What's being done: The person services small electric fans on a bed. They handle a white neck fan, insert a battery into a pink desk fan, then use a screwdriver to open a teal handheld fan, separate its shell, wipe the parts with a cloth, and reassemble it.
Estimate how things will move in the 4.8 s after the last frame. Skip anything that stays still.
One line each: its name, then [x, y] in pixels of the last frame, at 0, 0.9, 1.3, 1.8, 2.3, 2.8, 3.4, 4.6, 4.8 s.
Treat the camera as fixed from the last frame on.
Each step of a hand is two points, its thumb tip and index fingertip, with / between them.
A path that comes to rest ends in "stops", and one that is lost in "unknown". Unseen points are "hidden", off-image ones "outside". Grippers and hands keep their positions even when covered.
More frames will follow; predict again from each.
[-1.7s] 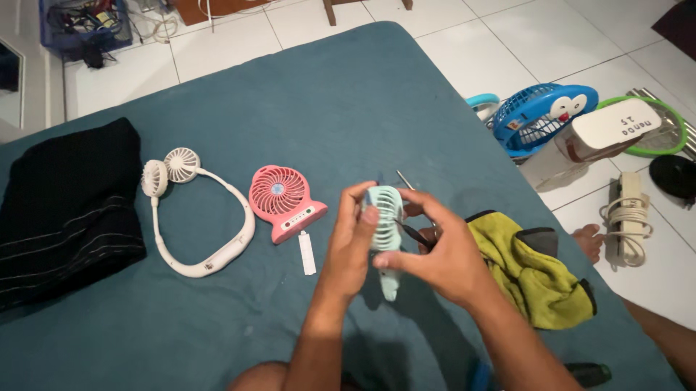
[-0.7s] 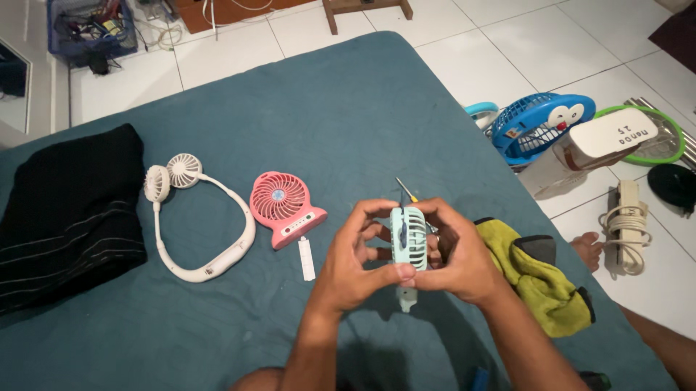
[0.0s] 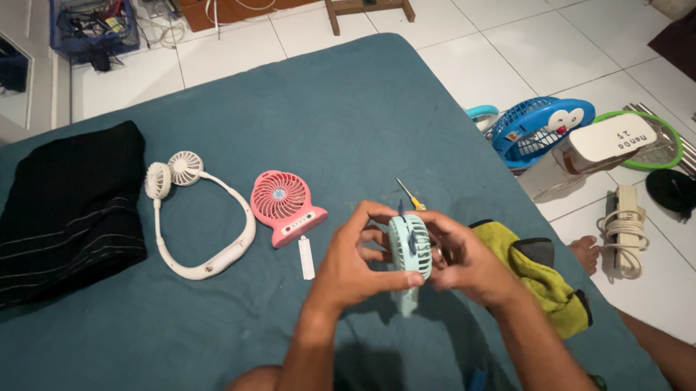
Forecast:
teal handheld fan body: [415, 255] [422, 257] [419, 240] [421, 209] [407, 216] [418, 205] [442, 224] [400, 247] [401, 245]
teal fan front cover: [399, 255] [409, 258] [409, 239] [411, 209] [394, 216] [386, 208] [343, 211] [345, 225] [345, 225]
left hand: [418, 280]/[396, 218] [422, 276]/[405, 221] [417, 272]/[399, 214] [392, 257]/[371, 175] [404, 254]/[377, 180] [388, 246]/[377, 191] [328, 215]/[339, 192] [381, 222]/[386, 205] [369, 214]/[389, 206]
right hand: [427, 283]/[407, 218] [417, 261]/[413, 223] [420, 266]/[414, 209] [425, 263]/[427, 192] [414, 268]/[409, 207] [418, 249]/[410, 206] [467, 243]/[430, 228] [437, 253]/[421, 265] [441, 257]/[424, 270]

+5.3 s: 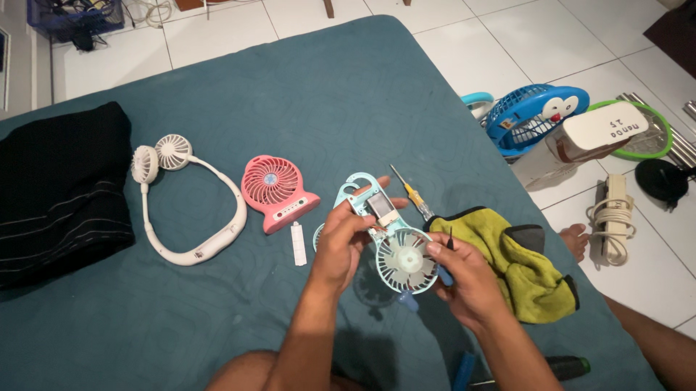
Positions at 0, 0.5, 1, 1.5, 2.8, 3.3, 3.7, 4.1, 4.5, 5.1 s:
teal handheld fan body: [396, 232] [404, 236] [409, 233] [396, 230] [388, 234] [304, 216] [327, 215] [371, 229] stops
yellow-green and gray cloth: [509, 263] [509, 263] [509, 263] [509, 263] [509, 263] [509, 263] [509, 262] [476, 261] [406, 323] [393, 325]
small black screwdriver with yellow cap: [450, 244] [454, 244] [453, 242] [448, 240] [458, 249] [409, 300] [380, 382] stops
left hand: [368, 220]/[386, 181] [375, 240]/[390, 179] [379, 226]/[391, 176] [379, 218]/[384, 175] [364, 197]/[384, 182] [266, 179]/[302, 169] [287, 175]/[322, 163] [333, 180]/[384, 173] [326, 181]/[373, 173] [316, 184]/[364, 167]
right hand: [432, 245]/[418, 243] [443, 246]/[424, 238] [445, 245]/[426, 250] [438, 245]/[420, 239] [436, 251]/[421, 241] [405, 307]/[405, 299] [454, 247]/[463, 227] [479, 243]/[482, 228] [410, 306]/[398, 287] [391, 303]/[387, 283]

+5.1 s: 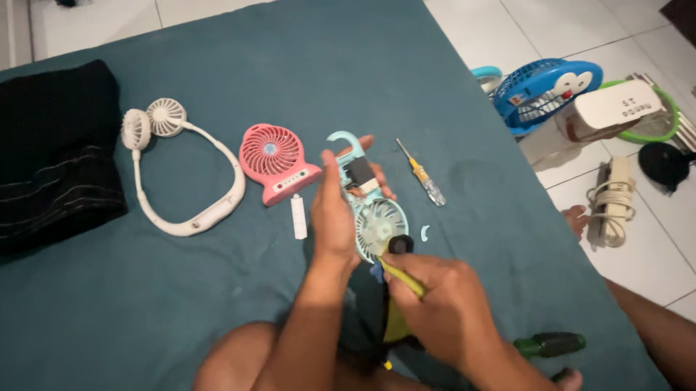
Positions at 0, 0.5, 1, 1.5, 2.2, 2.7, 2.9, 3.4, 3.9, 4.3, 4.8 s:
teal handheld fan body: [371, 201] [377, 203] [391, 217] [399, 256] [389, 241] [374, 224] [382, 220] [395, 241] [328, 227] [334, 232] [355, 224]
yellow-green and gray cloth: [400, 299] [451, 292] [417, 270] [440, 239] [473, 201] [498, 240] [475, 243] [445, 291] [408, 284] [379, 280] [407, 267]
left hand: [320, 154]/[370, 138] [330, 154]/[386, 134] [378, 168]/[409, 158] [418, 224]/[436, 196] [387, 225]/[427, 171] [379, 187]/[393, 149] [369, 173]/[383, 147] [384, 173]/[402, 158] [297, 156]/[337, 150] [303, 162]/[339, 153] [344, 154]/[356, 165]
right hand: [394, 278]/[390, 258] [450, 248]/[439, 229] [400, 228]/[391, 209] [429, 197]/[421, 182] [481, 160]/[484, 140] [524, 184]/[515, 176] [476, 195]/[472, 182] [435, 287]/[417, 275] [369, 299]/[363, 280] [375, 273]/[360, 257] [390, 287]/[364, 265]

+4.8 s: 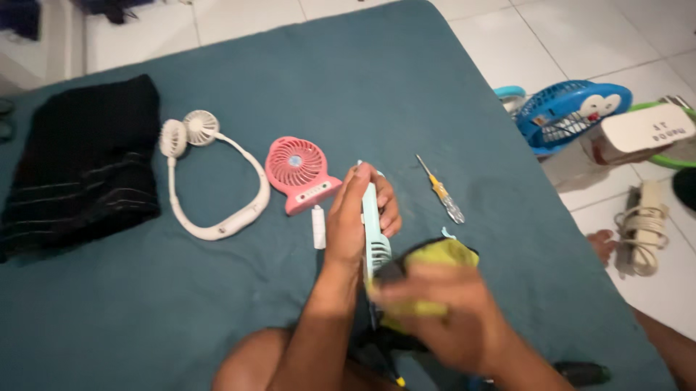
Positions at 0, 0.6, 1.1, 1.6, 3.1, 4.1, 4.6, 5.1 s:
teal handheld fan body: [374, 237] [350, 222] [337, 224] [392, 201] [415, 240] [419, 250] [425, 258] [434, 256]
yellow-green and gray cloth: [426, 282] [435, 307] [409, 321] [427, 300] [490, 286] [450, 226] [465, 258] [476, 261]
left hand: [366, 169]/[377, 179] [320, 162]/[351, 166] [290, 174]/[320, 182] [363, 174]/[368, 153] [379, 174]/[444, 161] [405, 193]/[446, 176] [416, 204]/[451, 192] [426, 207]/[457, 198]
right hand: [407, 301]/[382, 278] [427, 282]/[418, 260] [399, 275]/[391, 276] [446, 234]/[440, 238] [500, 248]/[496, 227] [438, 210]/[434, 193] [455, 243]/[457, 213] [482, 233]/[480, 220]

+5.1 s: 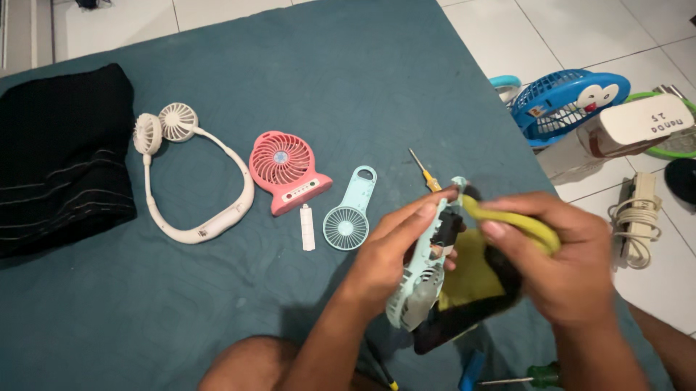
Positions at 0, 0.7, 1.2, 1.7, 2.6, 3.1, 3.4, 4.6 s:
teal handheld fan body: [430, 258] [287, 187] [290, 180] [328, 188] [361, 212] [377, 212] [377, 214] [386, 233]
teal fan front cover: [352, 209] [352, 209] [360, 204] [414, 211] [383, 204] [383, 207] [381, 211] [385, 232]
yellow-green and gray cloth: [476, 272] [525, 318] [539, 306] stops
left hand: [421, 208]/[453, 196] [228, 149]/[286, 134] [243, 155]/[267, 126] [285, 153]/[315, 126] [328, 169]/[362, 144] [380, 184]/[378, 151] [368, 185]/[374, 153] [372, 193]/[374, 188]
right hand: [480, 236]/[477, 221] [503, 245]/[524, 221] [357, 245]/[362, 229] [428, 279]/[438, 272] [432, 247]/[428, 237] [423, 243]/[420, 241] [416, 246]/[427, 227] [431, 253]/[403, 251]

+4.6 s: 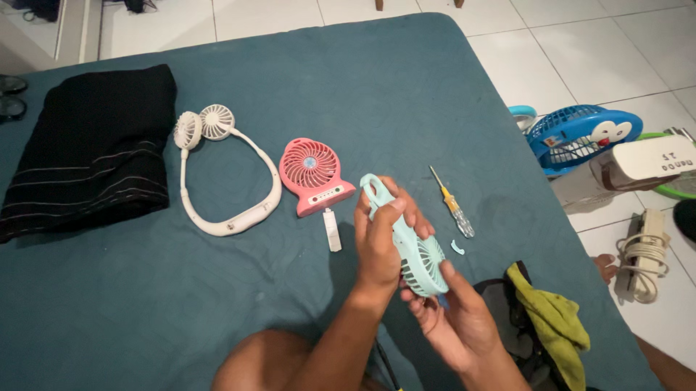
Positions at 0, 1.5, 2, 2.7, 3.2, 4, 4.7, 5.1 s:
teal handheld fan body: [406, 242] [463, 241] [459, 239] [410, 188] [369, 181] [368, 182] [360, 190] [366, 181]
teal fan front cover: [412, 237] [481, 255] [476, 253] [402, 186] hidden hidden hidden hidden
small curved teal plastic clip: [456, 248] [456, 248] [456, 248] [456, 248] [450, 247] [403, 240] [390, 241] [392, 239]
left hand: [398, 201]/[400, 198] [448, 264]/[448, 191] [447, 251]/[453, 214] [445, 207]/[421, 169] [359, 167]/[377, 164] [359, 180]/[371, 157] [357, 184]/[362, 168] [370, 184]/[370, 158]
right hand: [446, 265]/[418, 262] [451, 267]/[472, 219] [463, 273]/[486, 230] [449, 198]/[447, 179] [450, 254]/[454, 244] [409, 249]/[403, 235] [400, 252]/[399, 236] [394, 252]/[402, 237]

